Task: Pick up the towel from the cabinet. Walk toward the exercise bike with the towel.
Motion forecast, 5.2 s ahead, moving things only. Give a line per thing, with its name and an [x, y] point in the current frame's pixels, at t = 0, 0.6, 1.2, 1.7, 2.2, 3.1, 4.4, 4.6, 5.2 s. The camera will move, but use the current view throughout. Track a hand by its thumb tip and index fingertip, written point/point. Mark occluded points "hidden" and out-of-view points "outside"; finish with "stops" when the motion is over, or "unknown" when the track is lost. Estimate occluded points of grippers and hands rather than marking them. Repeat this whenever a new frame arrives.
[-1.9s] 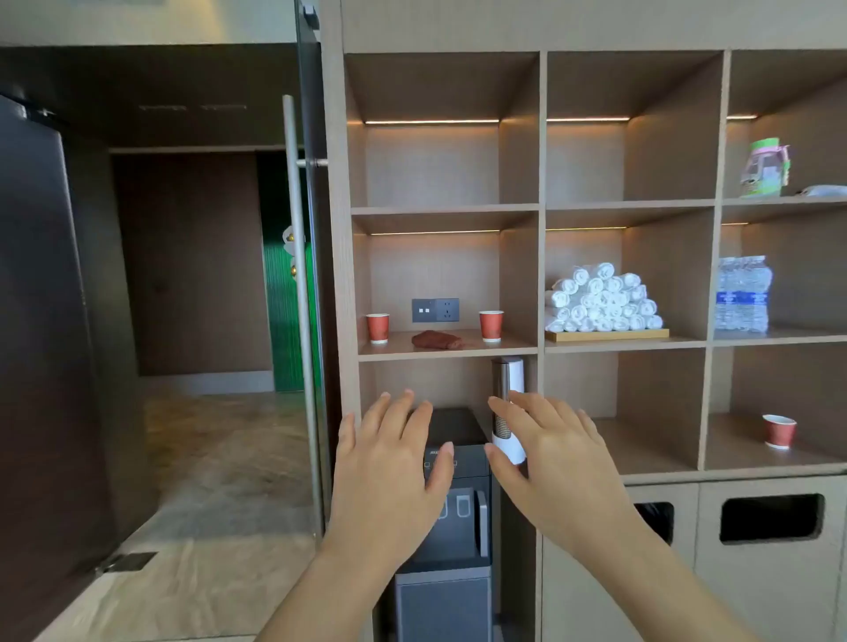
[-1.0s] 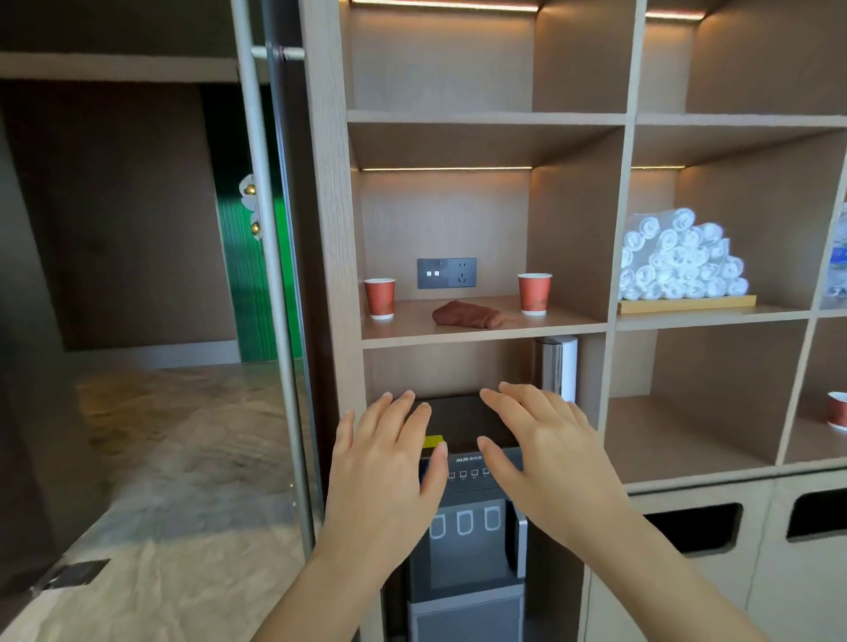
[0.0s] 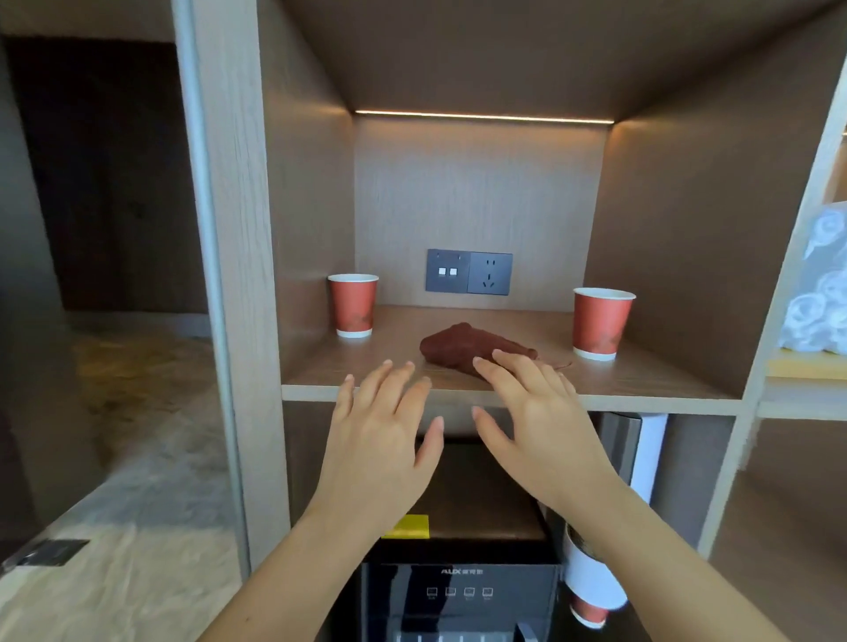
folded brown towel: [470, 347] [450, 350] [446, 353] [443, 366] [370, 407] hidden hidden hidden hidden
left hand: [434, 422]/[422, 389] [392, 371]/[390, 357] [397, 375]/[396, 358] [387, 393]/[381, 369] [281, 476]/[277, 445] unknown
right hand: [473, 405]/[470, 355] [433, 359]/[430, 325] [424, 368]/[405, 338] [425, 384]/[403, 354] [348, 441]/[324, 390] unknown

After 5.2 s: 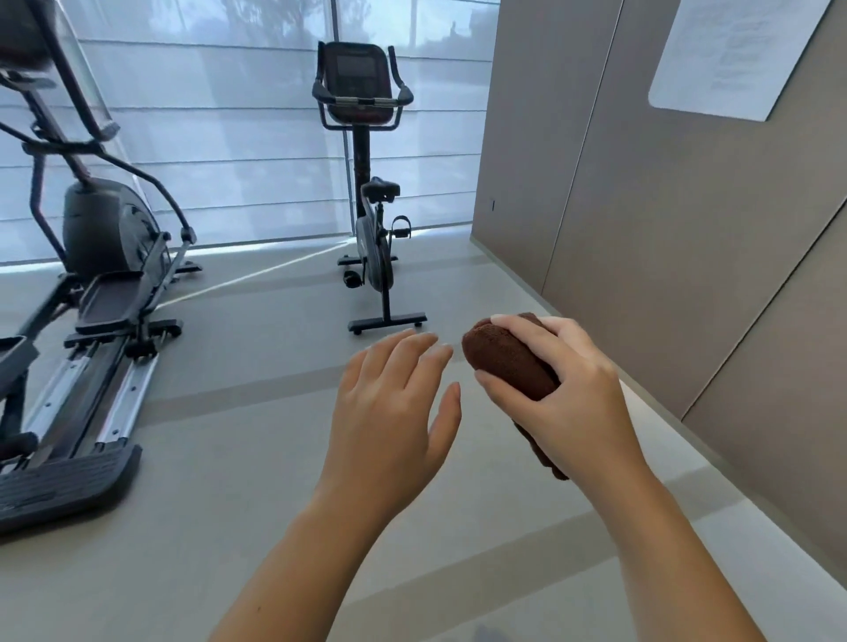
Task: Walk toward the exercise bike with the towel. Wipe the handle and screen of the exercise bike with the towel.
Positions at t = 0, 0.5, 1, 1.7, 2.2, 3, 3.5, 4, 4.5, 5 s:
folded brown towel: [512, 360] [346, 227] [305, 178] [297, 135] [271, 114] [302, 93] [312, 79] [320, 61] [322, 49] [321, 71]
left hand: [448, 381]/[440, 352] [309, 241]/[307, 236] [276, 187]/[276, 186] [274, 145]/[272, 146] [254, 120]/[253, 120] [290, 99]/[290, 99] [302, 84]/[305, 82] [315, 68]/[314, 62] stops
right hand: [479, 375]/[490, 316] [330, 235]/[334, 207] [292, 183]/[297, 165] [289, 140]/[292, 126] [265, 118]/[267, 106] [296, 94]/[302, 87] [308, 80]/[312, 70] [316, 63]/[318, 56] [318, 50]/[322, 44] [318, 75]/[317, 68]

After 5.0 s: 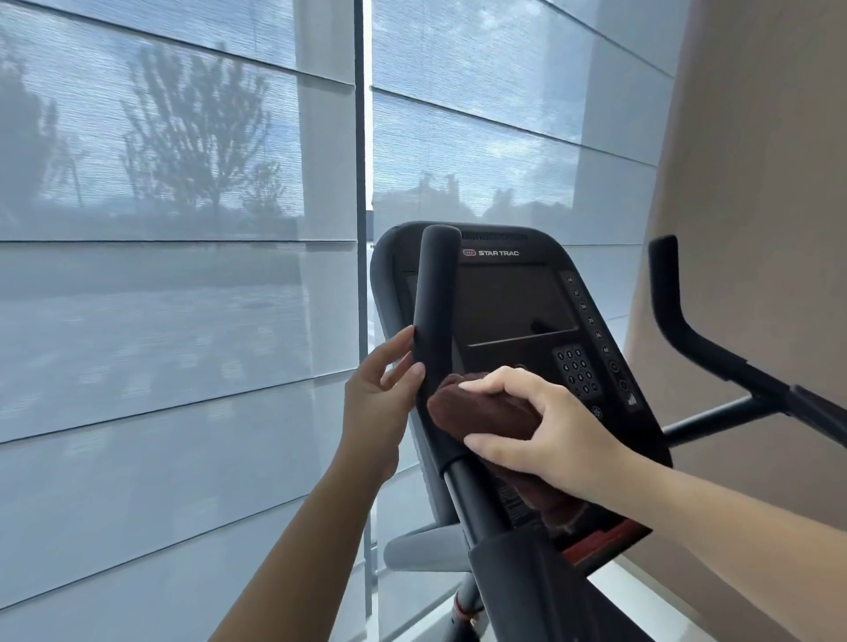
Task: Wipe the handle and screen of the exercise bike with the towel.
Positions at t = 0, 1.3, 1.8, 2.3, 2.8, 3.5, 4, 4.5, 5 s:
folded brown towel: [492, 417] [452, 358] [452, 426] [450, 367] [433, 360] [402, 269] [399, 271] [387, 304] [411, 376]
left hand: [422, 368]/[419, 328] [427, 368]/[422, 338] [421, 387]/[409, 333] [423, 364]/[416, 317] [419, 363]/[413, 318] [400, 311]/[416, 290] [386, 313]/[409, 317] [384, 314]/[410, 317] [377, 315]/[411, 317]
right hand: [461, 445]/[454, 399] [424, 372]/[426, 326] [432, 451]/[417, 404] [428, 374]/[432, 333] [415, 374]/[427, 326] [402, 269]/[409, 233] [401, 275]/[410, 242] [393, 309]/[403, 280] [415, 388]/[421, 357]

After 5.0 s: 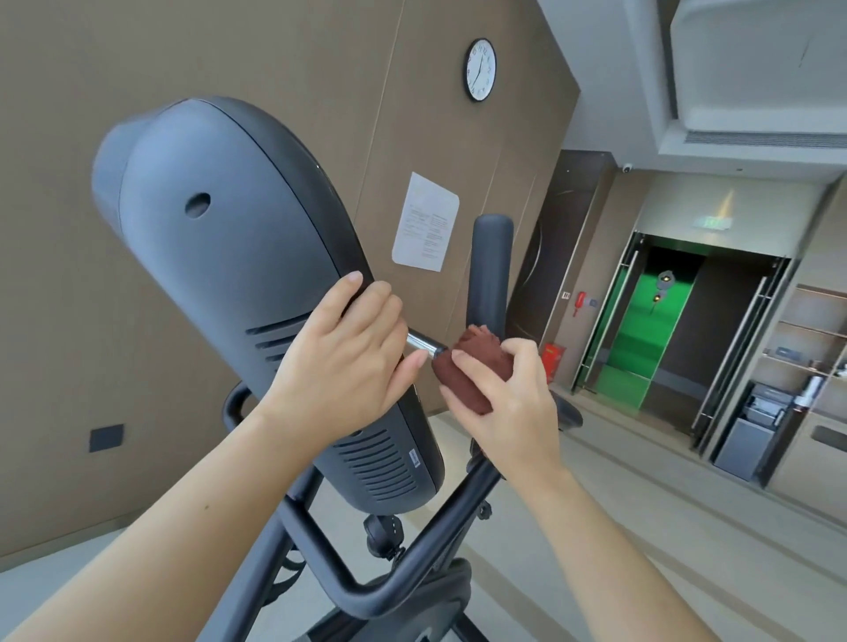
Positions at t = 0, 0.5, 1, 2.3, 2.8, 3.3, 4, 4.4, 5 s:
folded brown towel: [468, 373] [480, 368] [511, 329] [534, 317] [527, 337] [536, 351] [489, 337] [488, 281] [500, 291]
left hand: [418, 330]/[371, 318] [417, 330]/[375, 319] [453, 356]/[452, 324] [497, 338]/[498, 293] [494, 335]/[515, 297] [486, 333]/[501, 293] [492, 333]/[509, 293] [491, 334]/[505, 293] [484, 338]/[492, 296]
right hand: [446, 389]/[460, 352] [459, 382]/[469, 348] [485, 341]/[503, 299] [528, 316]/[522, 292] [521, 343]/[520, 317] [546, 368]/[542, 348] [501, 330]/[497, 306] [500, 271]/[495, 240] [516, 284]/[508, 247]

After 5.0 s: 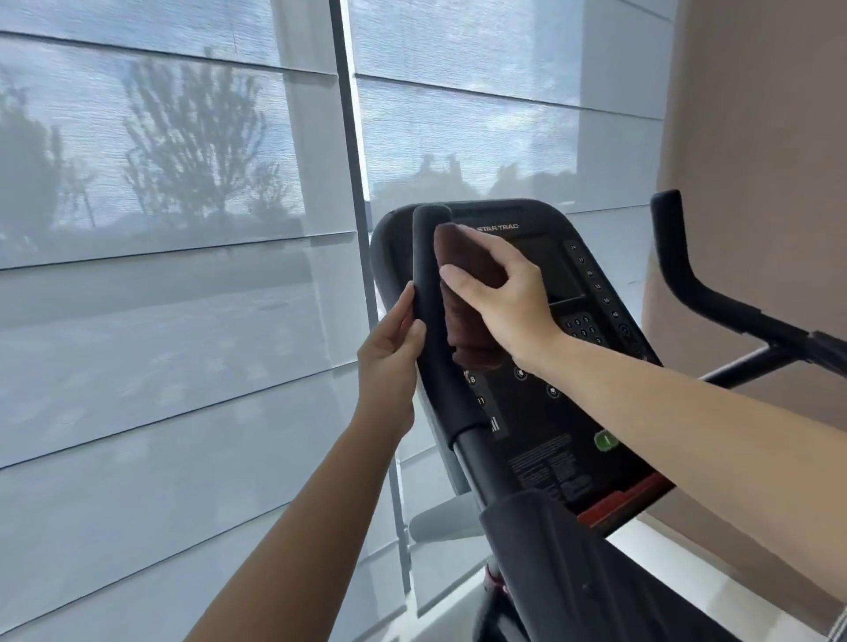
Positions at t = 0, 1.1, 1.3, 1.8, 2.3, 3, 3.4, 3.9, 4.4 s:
folded brown towel: [467, 285] [564, 540] outside [629, 565] [595, 526] [512, 541] [573, 606] [535, 595] outside
left hand: [421, 327]/[412, 285] [480, 451]/[504, 446] [480, 452]/[504, 445] [481, 453]/[503, 446] [484, 456]/[503, 446] [480, 463]/[507, 446] [477, 461]/[508, 449] [486, 462]/[503, 449] [479, 459]/[505, 445]
right hand: [440, 273]/[449, 231] [525, 571]/[495, 479] outside/[570, 570] [585, 587]/[544, 502] [547, 550]/[514, 478] [466, 552]/[473, 467] [523, 552]/[568, 485] [497, 544]/[549, 501] outside/[663, 633]

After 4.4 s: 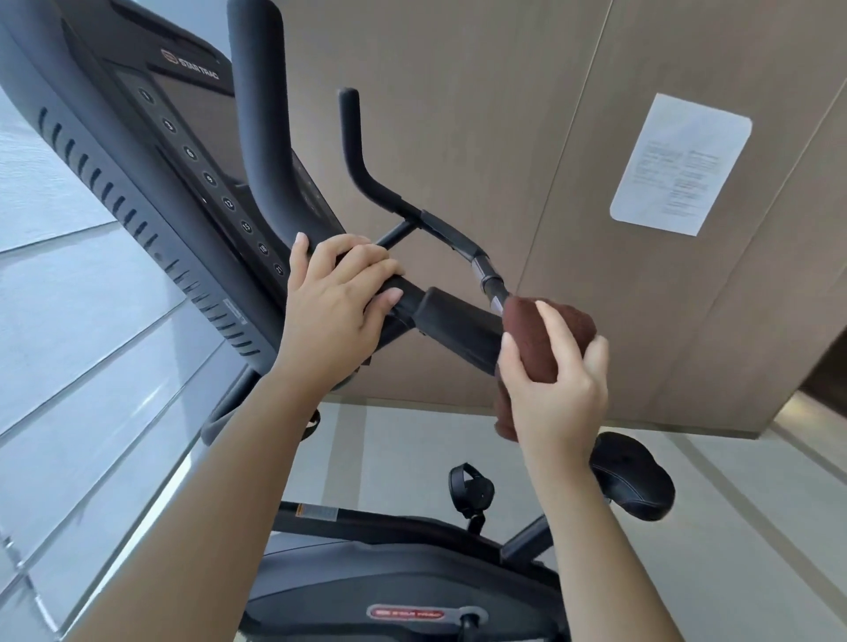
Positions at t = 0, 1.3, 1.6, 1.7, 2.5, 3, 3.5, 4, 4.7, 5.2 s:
folded brown towel: [533, 345] [548, 326] [555, 300] [547, 311] [516, 303] [514, 299] [512, 290] [535, 315] [522, 294] [502, 275]
left hand: [391, 280]/[392, 270] [494, 335]/[477, 328] [492, 330]/[481, 325] [486, 330]/[476, 325] [532, 339]/[522, 333] [558, 343]/[544, 338] [543, 345]/[527, 342] [542, 344]/[527, 343] [557, 338]/[537, 343] [539, 322]/[538, 314]
right hand: [510, 333]/[535, 302] [533, 327]/[529, 290] [540, 298]/[538, 266] [535, 311]/[526, 277] [507, 307]/[494, 280] [514, 298]/[495, 280] [516, 288]/[497, 274] [535, 315]/[532, 295] [523, 289]/[514, 273] [501, 276]/[493, 257]

